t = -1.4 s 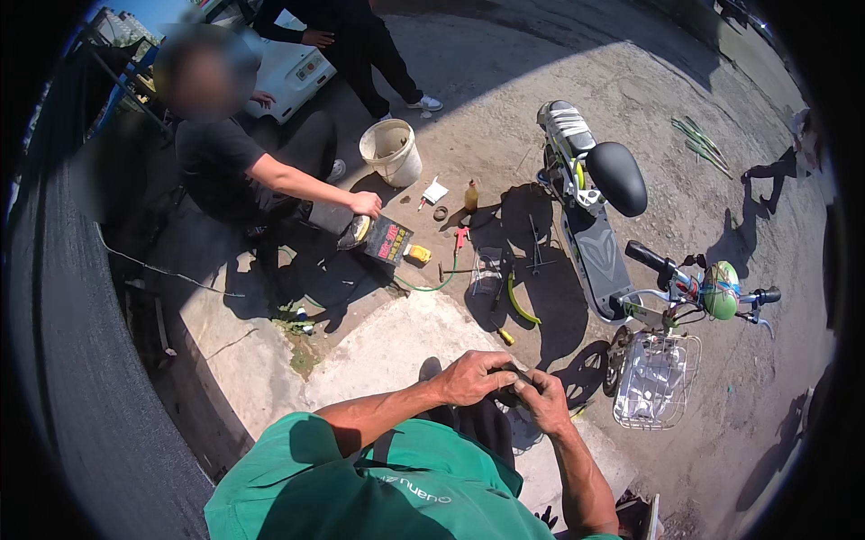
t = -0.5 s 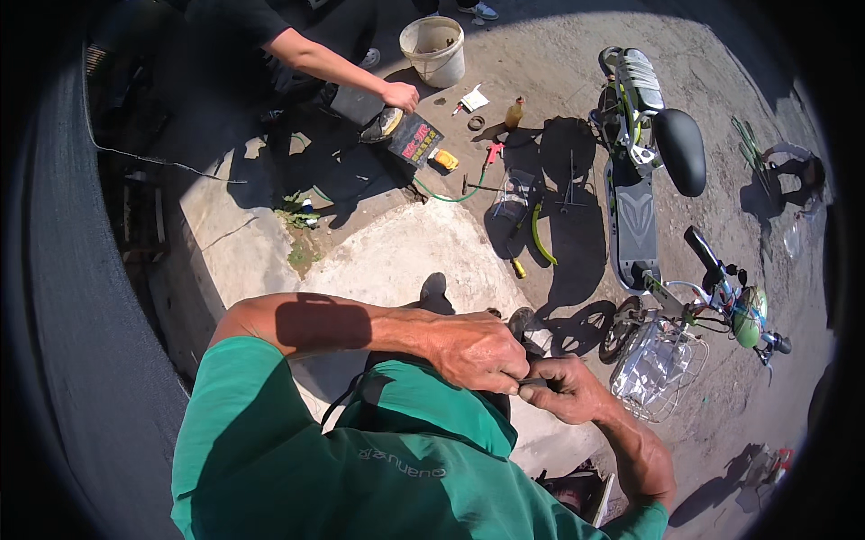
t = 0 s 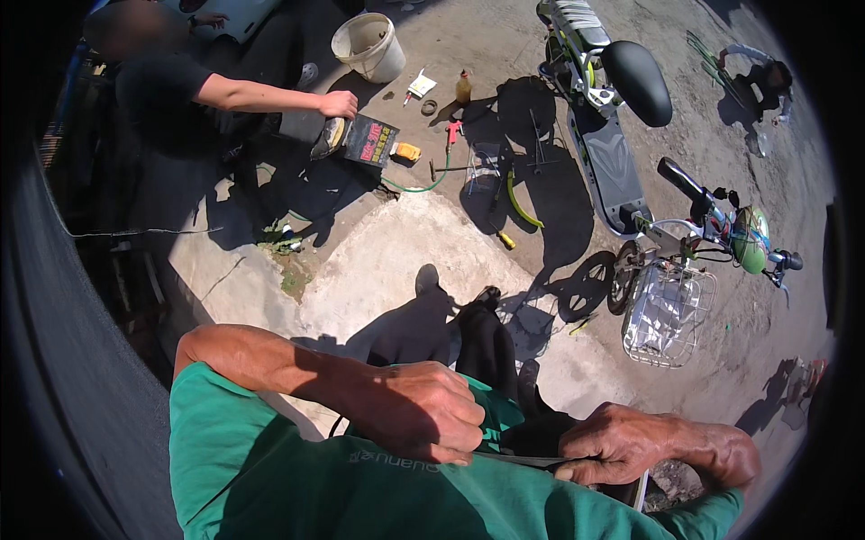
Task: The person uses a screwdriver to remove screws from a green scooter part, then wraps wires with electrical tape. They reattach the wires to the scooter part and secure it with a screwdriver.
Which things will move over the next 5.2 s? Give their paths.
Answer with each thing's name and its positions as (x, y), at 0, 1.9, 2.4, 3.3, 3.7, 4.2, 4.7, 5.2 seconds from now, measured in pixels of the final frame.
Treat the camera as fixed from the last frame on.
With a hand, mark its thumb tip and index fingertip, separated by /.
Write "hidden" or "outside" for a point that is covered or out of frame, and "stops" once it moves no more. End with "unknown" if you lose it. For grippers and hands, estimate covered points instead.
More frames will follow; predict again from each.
black rubber strip: (520, 460) (190, 267) (190, 242) (110, 251) (93, 247) (90, 266) (84, 270) (86, 263)
left hand: (463, 463)/(441, 436) (141, 212)/(140, 207) (117, 346)/(112, 351) (132, 316)/(137, 317) (135, 315)/(140, 317) (112, 305)/(115, 305) (97, 305)/(100, 305) (88, 286)/(86, 291)
right hand: (562, 482)/(586, 464) (190, 279)/(198, 280) (186, 255)/(189, 254) (105, 243)/(108, 242) (91, 242)/(92, 243) (85, 259)/(87, 258) (82, 269)/(85, 268) (83, 258)/(85, 258)

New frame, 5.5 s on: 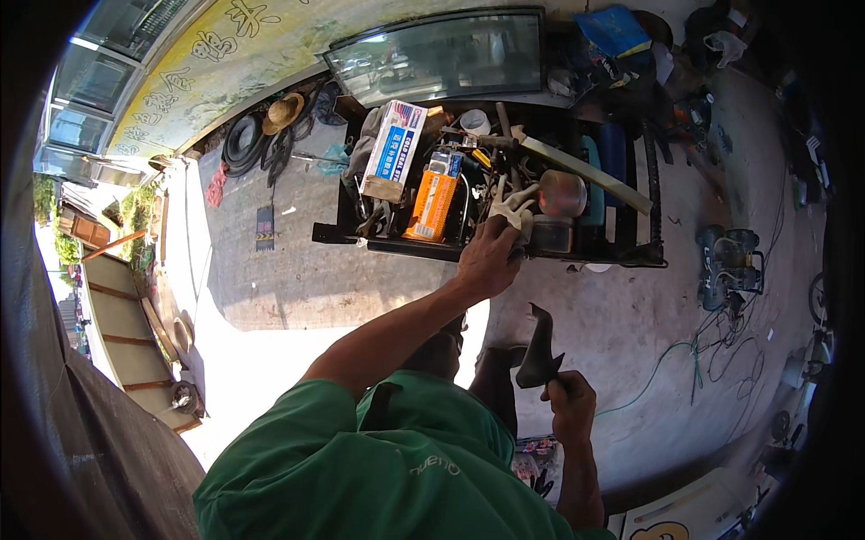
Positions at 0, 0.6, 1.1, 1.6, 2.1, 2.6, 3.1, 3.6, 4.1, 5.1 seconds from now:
black rubber strip: (538, 351) (515, 352) (488, 319) (500, 351) (510, 355) (507, 356) (492, 338) (514, 331) (557, 352) (253, 389)
metal scissors: hidden hidden hidden (526, 222) (518, 215) (502, 202) (491, 292) (531, 374) (556, 378) (281, 369)
grey work glove: (511, 212) (485, 183) (478, 197) (478, 197) (478, 197) (478, 197) (478, 197) (478, 197) (478, 197) hidden
left hand: (518, 260)/(517, 233) (475, 220)/(475, 193) (483, 346)/(494, 337) (510, 243)/(511, 239) (517, 219)/(508, 215) (486, 208)/(482, 209) (450, 327)/(479, 276) (528, 185)/(525, 182) (529, 171)/(529, 164) (242, 389)/(253, 383)
right hand: (550, 384)/(549, 382) (529, 368)/(528, 367) (496, 358)/(497, 350) (505, 368)/(505, 366) (519, 375)/(517, 374) (508, 374)/(507, 371) (518, 345)/(508, 342) (533, 356)/(526, 359) (559, 364)/(552, 367) (252, 375)/(258, 372)

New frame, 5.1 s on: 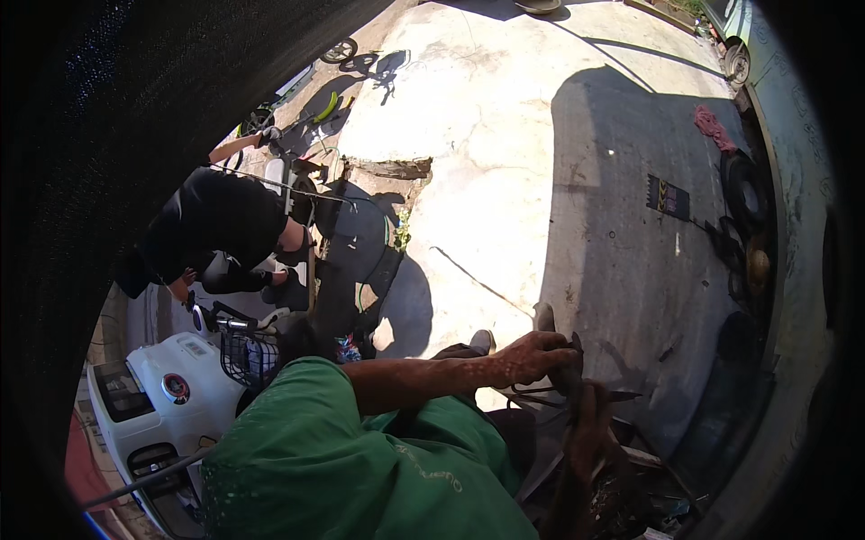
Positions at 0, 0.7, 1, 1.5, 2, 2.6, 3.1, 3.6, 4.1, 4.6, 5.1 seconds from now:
black rubber strip: (558, 354) (588, 182) (553, 140) (467, 92) (397, 75) (336, 90) (342, 119) hidden hidden hidden hidden
metal scissors: (568, 396) (406, 199) (401, 186) (349, 123) (326, 101) (293, 110) (298, 130) stops
roll of black electrical tape: hidden (392, 233) (398, 225) (361, 161) (341, 130) (307, 134) (311, 148) (310, 146) (298, 123) (296, 114) (299, 112)
U-shaped metal rod: hidden hidden hidden hidden hidden (304, 132) (304, 132) (304, 132) (301, 119) (295, 105) (294, 108)
left hand: (571, 358)/(569, 362) (401, 226)/(402, 237) (403, 221)/(405, 230) (363, 157)/(366, 162) (342, 125)/(347, 130) (308, 129)/(311, 134) (315, 143)/(314, 148) (314, 141)/(311, 148) (301, 120)/(300, 123) (300, 112)/(298, 113) (303, 114)/(299, 112)
right hand: (584, 391)/(582, 384) (592, 165)/(593, 172) (564, 129)/(569, 133) (466, 80)/(473, 81) (389, 71)/(391, 74) (329, 94)/(334, 94) (340, 120)/(343, 120) (318, 119)/(321, 122) (302, 110)/(303, 112) stops

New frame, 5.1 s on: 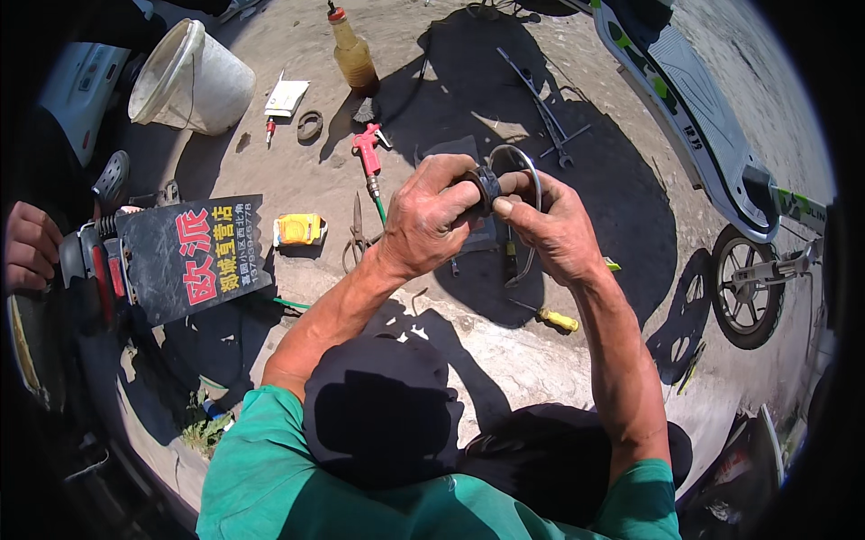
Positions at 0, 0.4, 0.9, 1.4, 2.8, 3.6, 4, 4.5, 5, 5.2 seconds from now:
roll of black electrical tape: (484, 190) (495, 185) (476, 182) (479, 189) (476, 233) (471, 214) (473, 217) (481, 223) (495, 220) (492, 211)
U-shaped metal rod: (520, 154) (532, 153) (531, 144) (505, 175) (520, 166) (485, 168) (478, 179) (487, 188) stops
left hand: (473, 211)/(482, 191) (473, 209)/(474, 173) (472, 198)/(478, 188) (482, 223)/(477, 207) (474, 240)/(487, 207) (451, 202)/(473, 180) (456, 205)/(474, 184) (482, 225)/(487, 196) (496, 244)/(484, 216) (470, 214)/(461, 196)
right hand: (499, 202)/(495, 190) (497, 204)/(498, 194) (523, 189)/(518, 185) (502, 209)/(504, 196) (502, 212)/(506, 217) (507, 200)/(499, 197) (505, 201)/(499, 201) (509, 194)/(509, 209) (518, 186)/(527, 204) (519, 186)/(531, 203)

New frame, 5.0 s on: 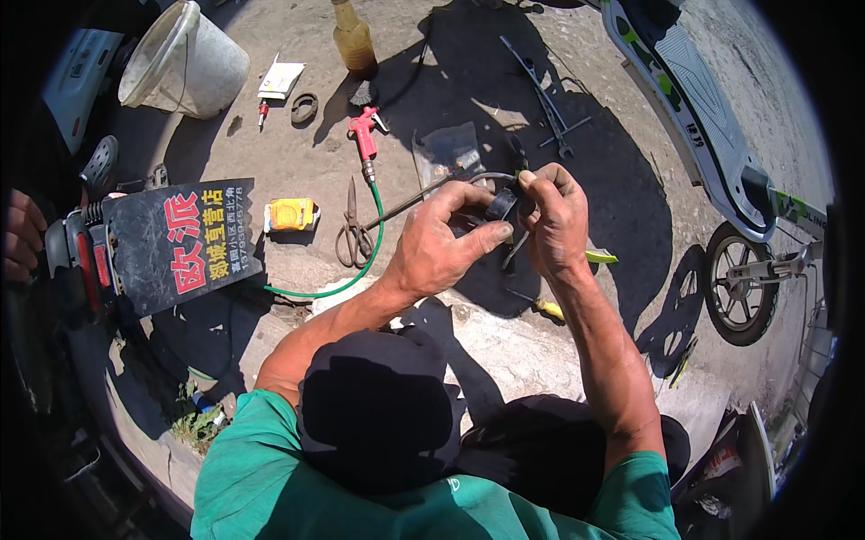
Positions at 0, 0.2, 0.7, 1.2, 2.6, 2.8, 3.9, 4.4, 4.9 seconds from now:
roll of black electrical tape: (500, 207) (499, 196) (481, 204) (509, 172) (478, 175) (455, 206) (471, 222) (480, 168) (437, 168)
U-shaped metal rod: (495, 175) (496, 177) (500, 197) (490, 205) (470, 197) (471, 195) (501, 196) (461, 194) (466, 205)
left hand: (501, 231)/(488, 202) (476, 199)/(466, 180) (499, 228)/(490, 199) (493, 213)/(485, 182) (473, 220)/(469, 181) (471, 203)/(465, 166) (478, 246)/(495, 192) (461, 213)/(458, 181) (432, 202)/(439, 131)
right hand: (524, 172)/(533, 191) (526, 172)/(538, 190) (527, 186)/(541, 197) (518, 197)/(530, 205) (505, 178)/(516, 202) (499, 186)/(511, 205) (507, 189)/(506, 201) (490, 194)/(496, 202) (470, 215)/(476, 205)

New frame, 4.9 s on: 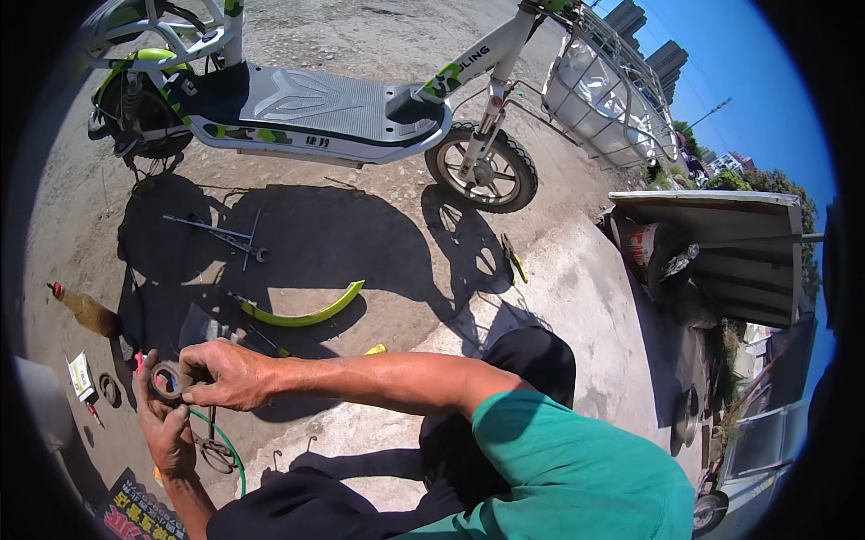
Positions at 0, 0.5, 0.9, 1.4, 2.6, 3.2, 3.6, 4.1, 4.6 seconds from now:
roll of black electrical tape: (168, 382) (166, 374) (183, 364) (182, 362) (199, 382) (193, 389) (188, 363) (189, 367) (185, 371)
U-shaped metal rod: (189, 393) (200, 393) (177, 362) (181, 377) (185, 373) (187, 376) (203, 377) (192, 378) (192, 379)
left hand: (179, 408)/(153, 355) (188, 389)/(155, 358) (210, 404)/(191, 372) (196, 388)/(168, 358) (178, 380)/(188, 379) (171, 393)/(178, 386) (187, 393)/(188, 384) (179, 381)/(186, 379) (174, 393)/(179, 388)
right hand: (193, 399)/(196, 385) (187, 373)/(197, 367) (187, 347)/(197, 357) (188, 372)/(195, 368) (218, 397)/(179, 366) (202, 406)/(184, 366) (206, 386)/(182, 346) (194, 396)/(178, 351) (200, 391)/(187, 352)

